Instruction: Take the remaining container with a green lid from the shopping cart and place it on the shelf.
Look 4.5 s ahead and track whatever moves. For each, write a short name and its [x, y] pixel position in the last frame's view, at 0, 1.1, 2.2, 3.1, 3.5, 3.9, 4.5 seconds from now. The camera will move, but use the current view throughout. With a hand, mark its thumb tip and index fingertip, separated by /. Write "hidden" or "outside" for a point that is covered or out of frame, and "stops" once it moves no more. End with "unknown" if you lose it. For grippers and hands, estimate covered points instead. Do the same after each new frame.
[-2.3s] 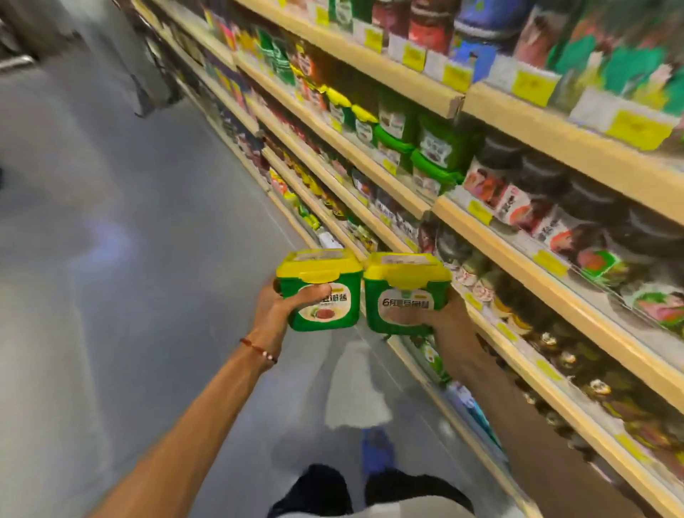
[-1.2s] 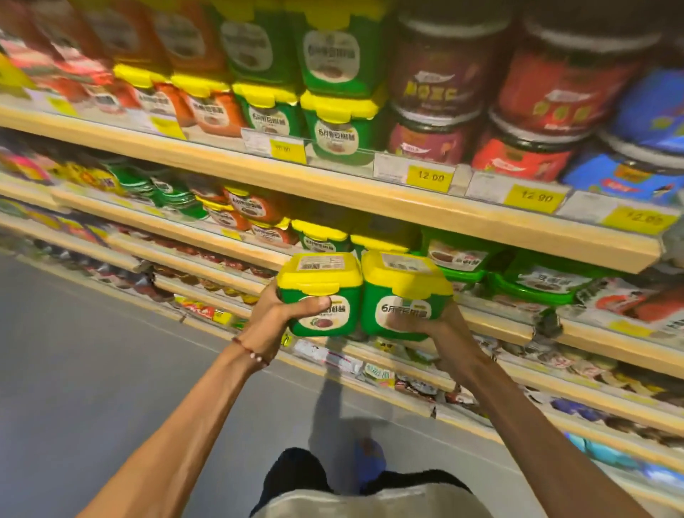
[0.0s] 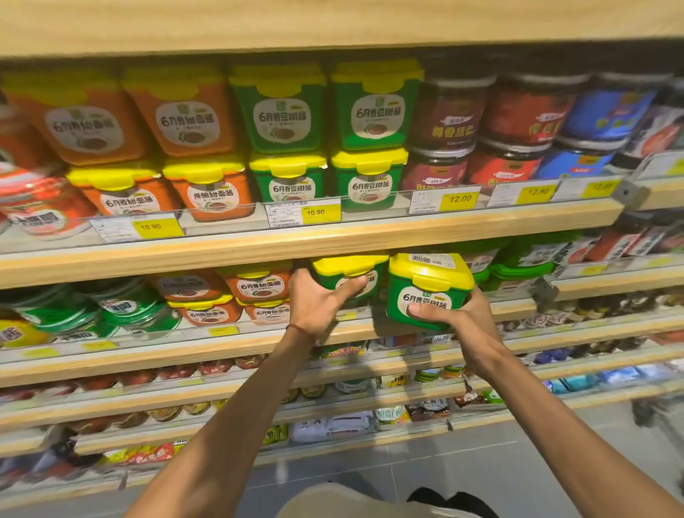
green sauce tub with yellow lid: [351, 278] [334, 272] stops
green sauce tub with yellow lid: [429, 289] [403, 294] [409, 285] [408, 272] [403, 267] stops
left hand: [367, 281]/[329, 279] [331, 277]/[321, 277] [389, 310]/[376, 275] [396, 291]/[372, 267] [392, 280]/[367, 266] [390, 267]/[371, 268] [390, 280]/[370, 269]
right hand: [413, 315]/[429, 279] [388, 321]/[410, 278] [398, 307]/[414, 274] [416, 282]/[428, 252] [418, 276]/[433, 260] [420, 292]/[434, 257] [430, 296]/[433, 265]

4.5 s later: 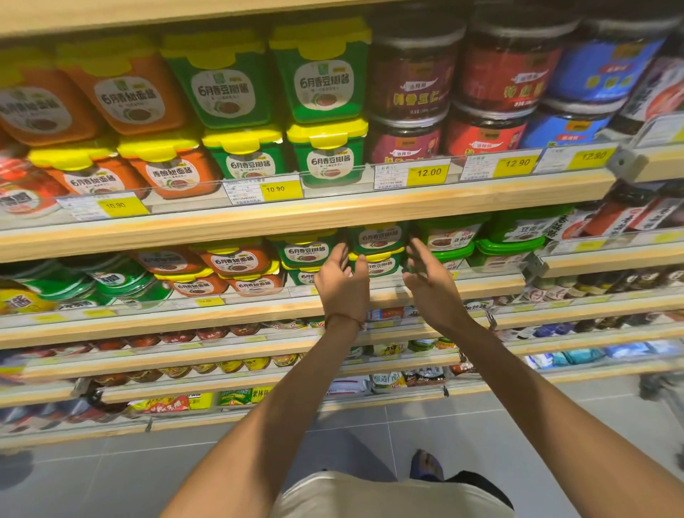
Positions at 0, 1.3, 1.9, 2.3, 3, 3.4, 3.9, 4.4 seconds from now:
left hand: [364, 256]/[347, 244] [358, 278]/[368, 257] [366, 273]/[365, 250] [365, 279]/[351, 249] [364, 251]/[343, 250] [362, 250]/[346, 249] [363, 252]/[343, 251] [319, 294]/[315, 278]
right hand: [402, 273]/[412, 240] [400, 274]/[407, 242] [387, 270]/[386, 242] [393, 261]/[397, 243] [405, 245]/[408, 242] [403, 241]/[408, 248] [405, 258]/[409, 242] [390, 287]/[387, 265]

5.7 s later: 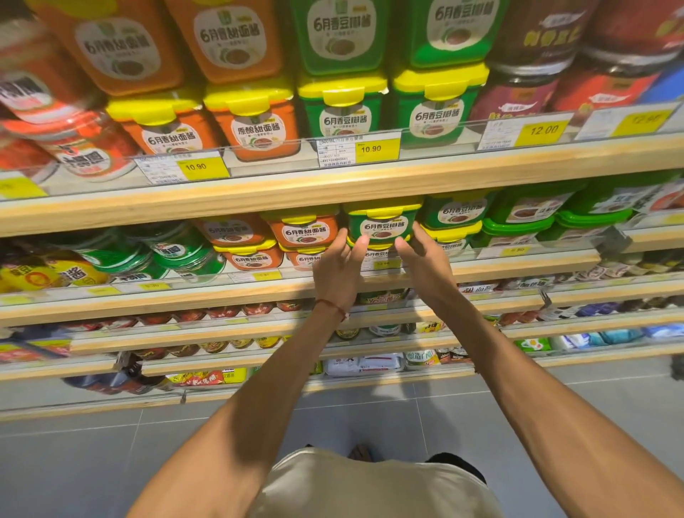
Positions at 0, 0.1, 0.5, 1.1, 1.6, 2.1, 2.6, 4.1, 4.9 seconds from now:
left hand: [364, 236]/[354, 235] [361, 234]/[352, 232] [360, 228]/[352, 254] [374, 227]/[354, 233] [315, 278]/[301, 258] [294, 244]/[284, 254] [294, 244]/[292, 247] [228, 267]/[219, 256] [233, 269]/[229, 255]
right hand: [390, 233]/[404, 220] [392, 233]/[407, 219] [400, 228]/[408, 223] [401, 236]/[399, 237] [372, 282]/[374, 253] [313, 253]/[318, 235] [316, 236]/[331, 226] [278, 276]/[287, 244] [253, 277]/[279, 234]

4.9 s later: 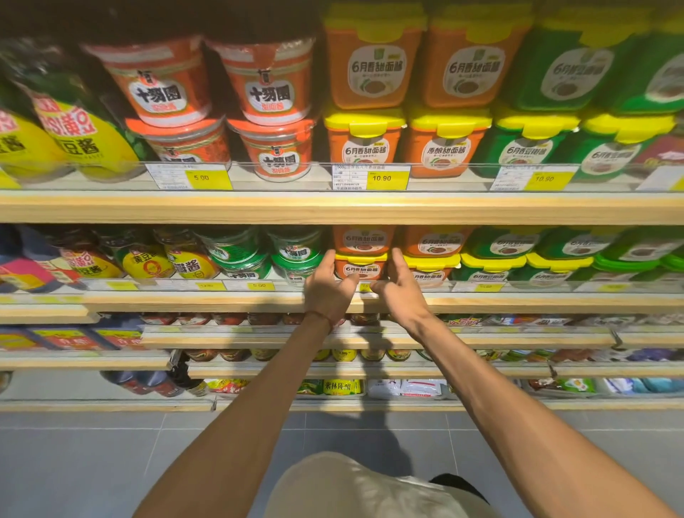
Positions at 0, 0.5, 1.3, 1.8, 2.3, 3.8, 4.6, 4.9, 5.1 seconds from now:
left hand: [355, 277]/[349, 264] [358, 279]/[337, 258] [354, 252]/[328, 249] [341, 273]/[327, 260] [444, 316]/[423, 285] outside outside outside outside
right hand: [373, 286]/[395, 248] [374, 282]/[395, 246] [384, 248]/[400, 246] [391, 278]/[396, 252] [486, 317]/[486, 289] outside outside outside outside

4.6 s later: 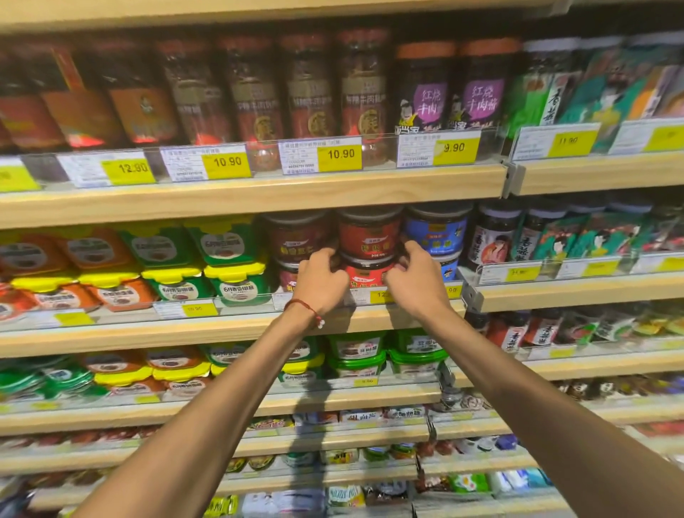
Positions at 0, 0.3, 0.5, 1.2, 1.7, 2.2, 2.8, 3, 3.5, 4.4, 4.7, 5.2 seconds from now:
left hand: [339, 277]/[340, 253] [339, 273]/[342, 249] [361, 267]/[341, 247] [364, 254]/[348, 252] [366, 252]/[354, 259] [320, 269]/[321, 254] [288, 283]/[280, 263] [289, 287]/[282, 265] [281, 296]/[283, 261] [261, 295]/[262, 254] [199, 296]/[195, 261] [209, 259]/[205, 245]
right hand: [389, 275]/[387, 257] [398, 276]/[399, 236] [399, 279]/[402, 238] [400, 279]/[404, 237] [404, 283]/[407, 237] [384, 292]/[371, 265] [323, 281]/[323, 255] [326, 279]/[325, 258] [330, 293]/[333, 250] [325, 309]/[311, 275] [274, 299]/[272, 267] [242, 259]/[269, 247]

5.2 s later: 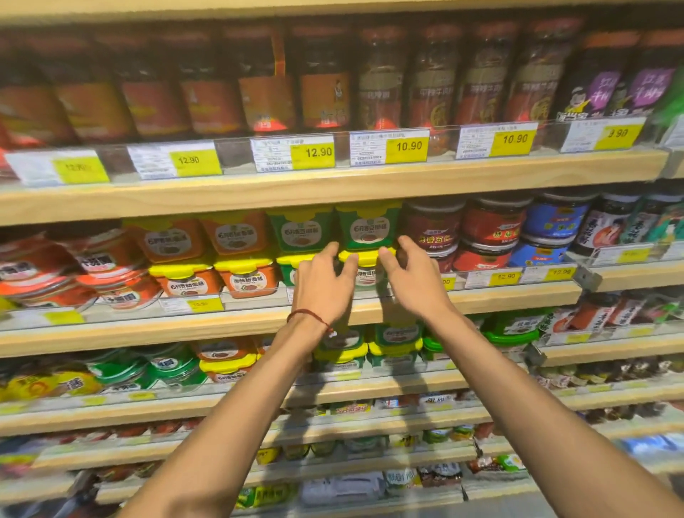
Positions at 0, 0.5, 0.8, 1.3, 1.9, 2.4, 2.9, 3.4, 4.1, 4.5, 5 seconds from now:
left hand: [353, 249]/[335, 237] [356, 238]/[338, 241] [353, 237]/[349, 261] [352, 238]/[351, 268] [342, 260]/[338, 247] [285, 274]/[274, 252] [281, 275]/[272, 245] [287, 263]/[274, 242] [292, 247]/[275, 246] [293, 249]/[279, 249] [288, 252]/[280, 249]
right hand: [384, 249]/[396, 237] [385, 240]/[393, 241] [385, 239]/[395, 240] [389, 247]/[402, 237] [397, 271]/[397, 252] [320, 285]/[337, 246] [317, 277]/[340, 238] [325, 285]/[340, 240] [329, 288]/[343, 243] [333, 290]/[343, 243] [328, 306]/[341, 245]

